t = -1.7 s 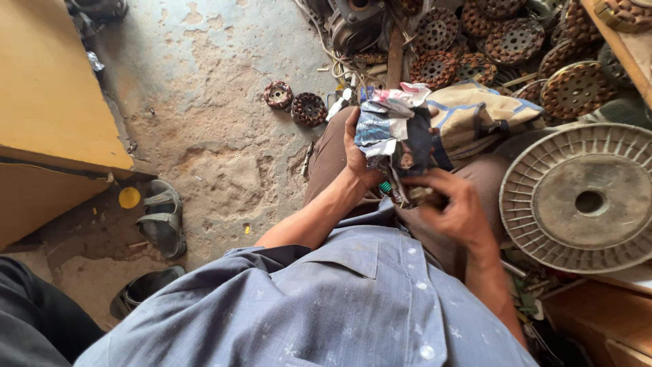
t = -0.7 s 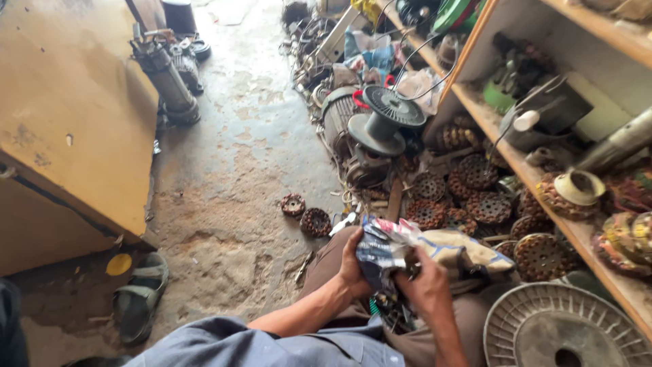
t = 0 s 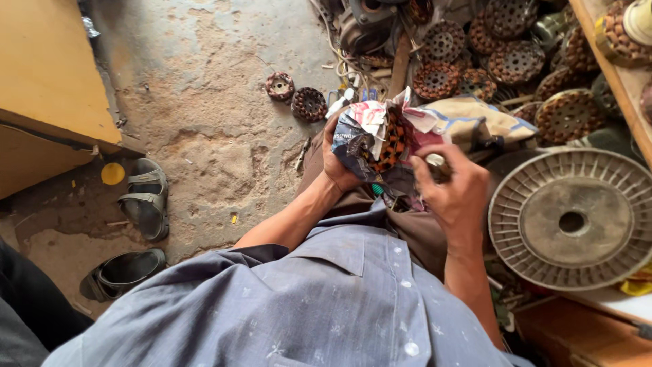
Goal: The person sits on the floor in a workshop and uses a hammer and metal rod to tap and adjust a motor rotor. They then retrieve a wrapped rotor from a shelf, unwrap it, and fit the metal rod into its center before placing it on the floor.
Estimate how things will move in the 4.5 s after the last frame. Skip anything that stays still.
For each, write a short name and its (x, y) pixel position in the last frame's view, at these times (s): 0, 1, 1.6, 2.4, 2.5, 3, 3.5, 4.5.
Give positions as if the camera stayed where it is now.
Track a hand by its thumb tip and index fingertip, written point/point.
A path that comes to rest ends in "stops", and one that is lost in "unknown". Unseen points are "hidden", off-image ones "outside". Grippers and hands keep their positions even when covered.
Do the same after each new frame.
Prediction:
copper-wound motor rotor with yellow rim: (388, 141) (417, 160) (441, 160) (468, 140) (450, 138) (378, 150) (375, 145) (397, 134)
crumpled printed wrapper: (375, 138) (431, 141) (416, 159) (418, 157) (404, 191) stops
short metal shaft: (437, 164) (448, 139) (491, 150) (522, 149) (512, 141) (459, 159) (400, 163) (423, 173)
left hand: (336, 114)/(376, 106) (377, 138)/(376, 102) (372, 158)/(387, 138) (391, 172)/(387, 102) (415, 153)/(399, 97) (347, 108)/(413, 108) (344, 107)/(403, 99) (373, 112)/(389, 110)
right hand: (416, 161)/(430, 151) (417, 149)/(431, 140) (465, 156)/(466, 150) (511, 147)/(503, 142) (490, 143)/(491, 137) (412, 152)/(415, 134) (392, 164)/(393, 146) (402, 168)/(425, 145)

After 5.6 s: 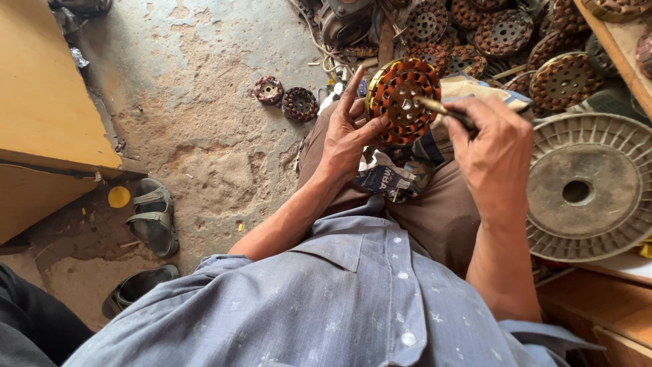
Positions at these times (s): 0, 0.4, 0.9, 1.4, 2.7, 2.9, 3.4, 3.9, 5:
copper-wound motor rotor with yellow rim: (403, 102) (401, 101) (402, 98) (414, 99) (383, 87) (367, 83) (366, 85) (386, 104) (384, 95)
short metal shaft: (446, 112) (426, 119) (426, 107) (431, 116) (383, 97) (364, 85) (365, 89) (374, 87) (385, 108)
left hand: (386, 120)/(358, 70) (385, 117)/(353, 67) (390, 117)/(354, 62) (401, 126)/(374, 59) (366, 121)/(328, 56) (352, 115)/(306, 59) (351, 115)/(303, 59) (360, 130)/(332, 69) (371, 123)/(323, 63)
right hand: (442, 118)/(447, 104) (427, 123)/(437, 105) (425, 111)/(431, 100) (423, 120)/(434, 109) (391, 111)/(389, 106) (375, 103)/(375, 106) (382, 100)/(367, 112) (398, 117)/(382, 119) (382, 118)/(392, 113)

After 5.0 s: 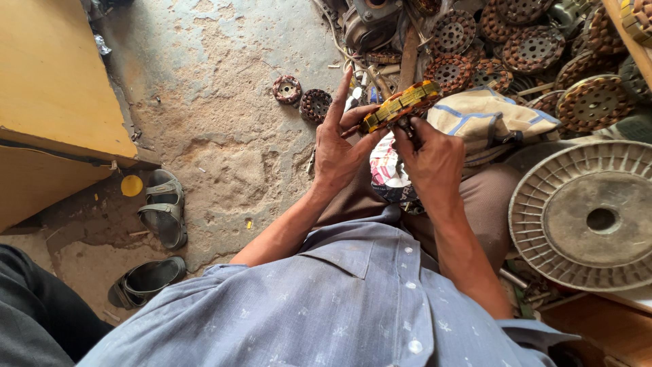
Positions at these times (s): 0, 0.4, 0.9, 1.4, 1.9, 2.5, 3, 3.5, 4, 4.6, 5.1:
copper-wound motor rotor with yellow rim: (401, 106) (401, 106) (395, 109) (415, 142) (423, 149) (417, 141) (398, 120) (398, 125) (412, 140) (422, 150) (401, 126)
short metal shaft: (401, 118) (404, 121) (400, 123) (405, 118) (422, 123) (402, 114) (398, 132) (399, 138) (395, 111) (411, 122) (400, 148)
left hand: (386, 132)/(345, 70) (384, 129)/(346, 71) (385, 128)/(346, 71) (394, 175)/(385, 126) (391, 182)/(397, 139) (393, 162)/(378, 110) (389, 133)/(351, 70) (392, 137)/(355, 73) (403, 168)/(382, 109) (411, 189)/(400, 147) (378, 131)/(342, 75)
right hand: (398, 128)/(408, 123) (399, 131)/(411, 126) (396, 128)/(404, 129) (412, 156)/(416, 134) (433, 157)/(431, 130) (410, 157)/(412, 146) (398, 150)/(398, 140) (404, 147)/(388, 151) (413, 161)/(406, 147) (415, 180)/(415, 164) (405, 165)/(400, 153)

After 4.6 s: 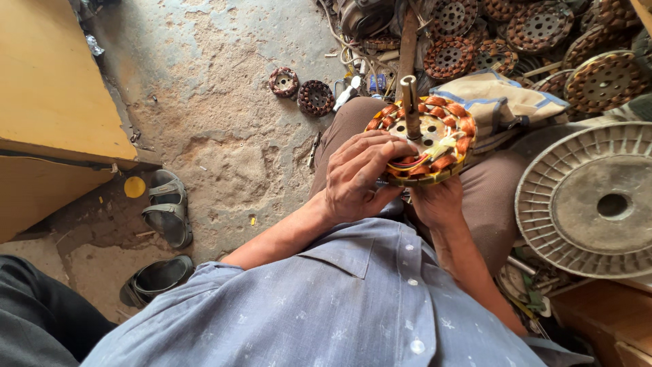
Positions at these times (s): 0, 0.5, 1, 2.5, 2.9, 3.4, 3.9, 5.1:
copper-wound motor rotor with yellow rim: (422, 140) (400, 115) (383, 151) (333, 112) (349, 106) (341, 117) (315, 113) (355, 149)
crumpled printed wrapper: (392, 182) (392, 182) (392, 182) (570, 319) outside hidden hidden hidden
short metal shaft: (411, 110) (399, 138) (376, 151) (342, 117) (352, 113) (364, 124) (337, 118) (331, 143)
long grey metal pipe: hidden hidden hidden hidden hidden hidden (511, 300) (452, 195)
left hand: (411, 181)/(397, 139) (375, 122)/(335, 65) (355, 139)/(349, 116) (310, 95)/(330, 100) (328, 89)/(346, 98) (304, 104)/(349, 111) (279, 111)/(335, 68) (309, 132)/(359, 112)
right hand: (417, 170)/(416, 154) (405, 155)/(400, 143) (402, 171)/(416, 135) outside/(540, 331) outside (500, 266)/(517, 248) (506, 322)/(510, 312) (488, 222)/(489, 197)

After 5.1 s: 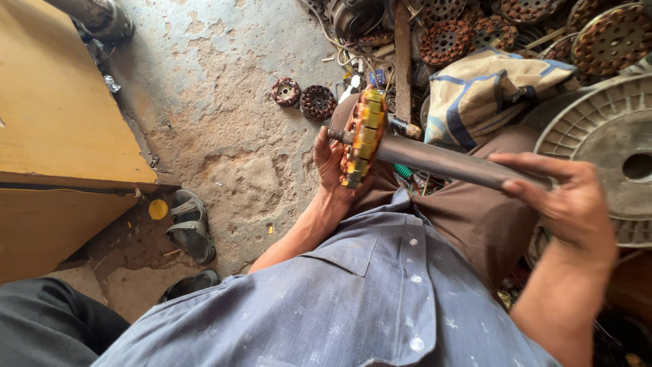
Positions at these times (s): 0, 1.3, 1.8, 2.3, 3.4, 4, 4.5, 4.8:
copper-wound motor rotor with yellow rim: (364, 138) (231, 100) (242, 120) (250, 99) (261, 77) (248, 99) stops
short metal shaft: (341, 136) (222, 97) (240, 117) hidden (259, 72) (246, 97) (244, 103) (245, 103)
long grey metal pipe: (464, 167) (273, 121) (271, 150) (264, 126) (281, 106) (270, 124) stops
wooden-handled hammer: (395, 121) (395, 121) (395, 121) (395, 121) (395, 121) (328, 90) (349, 124) (332, 116)
left hand: (320, 128)/(364, 103) (218, 104)/(204, 91) (232, 118)/(224, 110) (228, 96)/(224, 100) (253, 75)/(240, 80) (241, 98)/(234, 94) stops
right hand: (502, 187)/(500, 163) (563, 140)/(599, 119) (560, 146)/(584, 114) (570, 142)/(587, 120) (578, 184)/(597, 163) (388, 135)/(379, 113) (404, 164)/(400, 149) (365, 105)/(361, 96)

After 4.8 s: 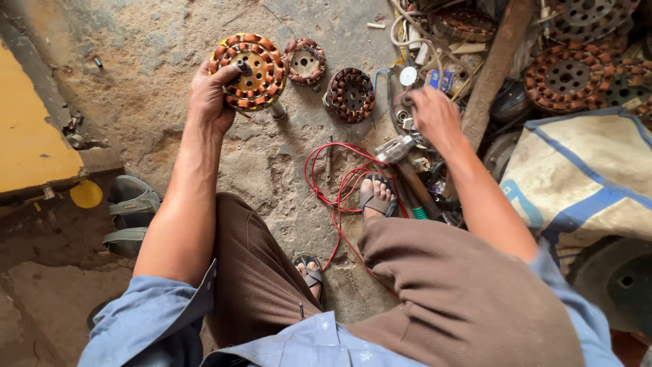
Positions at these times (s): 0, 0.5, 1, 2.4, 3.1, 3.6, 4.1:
copper-wound motor rotor with yellow rim: (248, 71) (247, 78) (257, 75) (278, 89) (270, 68) (262, 73) (263, 69)
short metal shaft: (244, 68) (244, 75) (257, 69) (272, 84) (261, 62) (253, 67) (253, 60)
long grey metal pipe: (277, 110) (277, 112) (280, 112) hidden (301, 105) stops
small steel ball bearing: (407, 100) (408, 94) (406, 90) (272, 85) (260, 63) (252, 68) (250, 61)
left hand: (236, 66)/(229, 47) (237, 72)/(229, 51) (249, 66)/(240, 45) (263, 69)/(264, 60) (251, 54)/(249, 44) (246, 61)/(245, 53) (249, 55)/(247, 46)
right hand: (413, 110)/(412, 96) (404, 101)/(408, 84) (396, 99)/(397, 84) (427, 106)/(426, 96) (406, 135)/(401, 123) (381, 176)/(387, 152) (393, 235)/(405, 208)

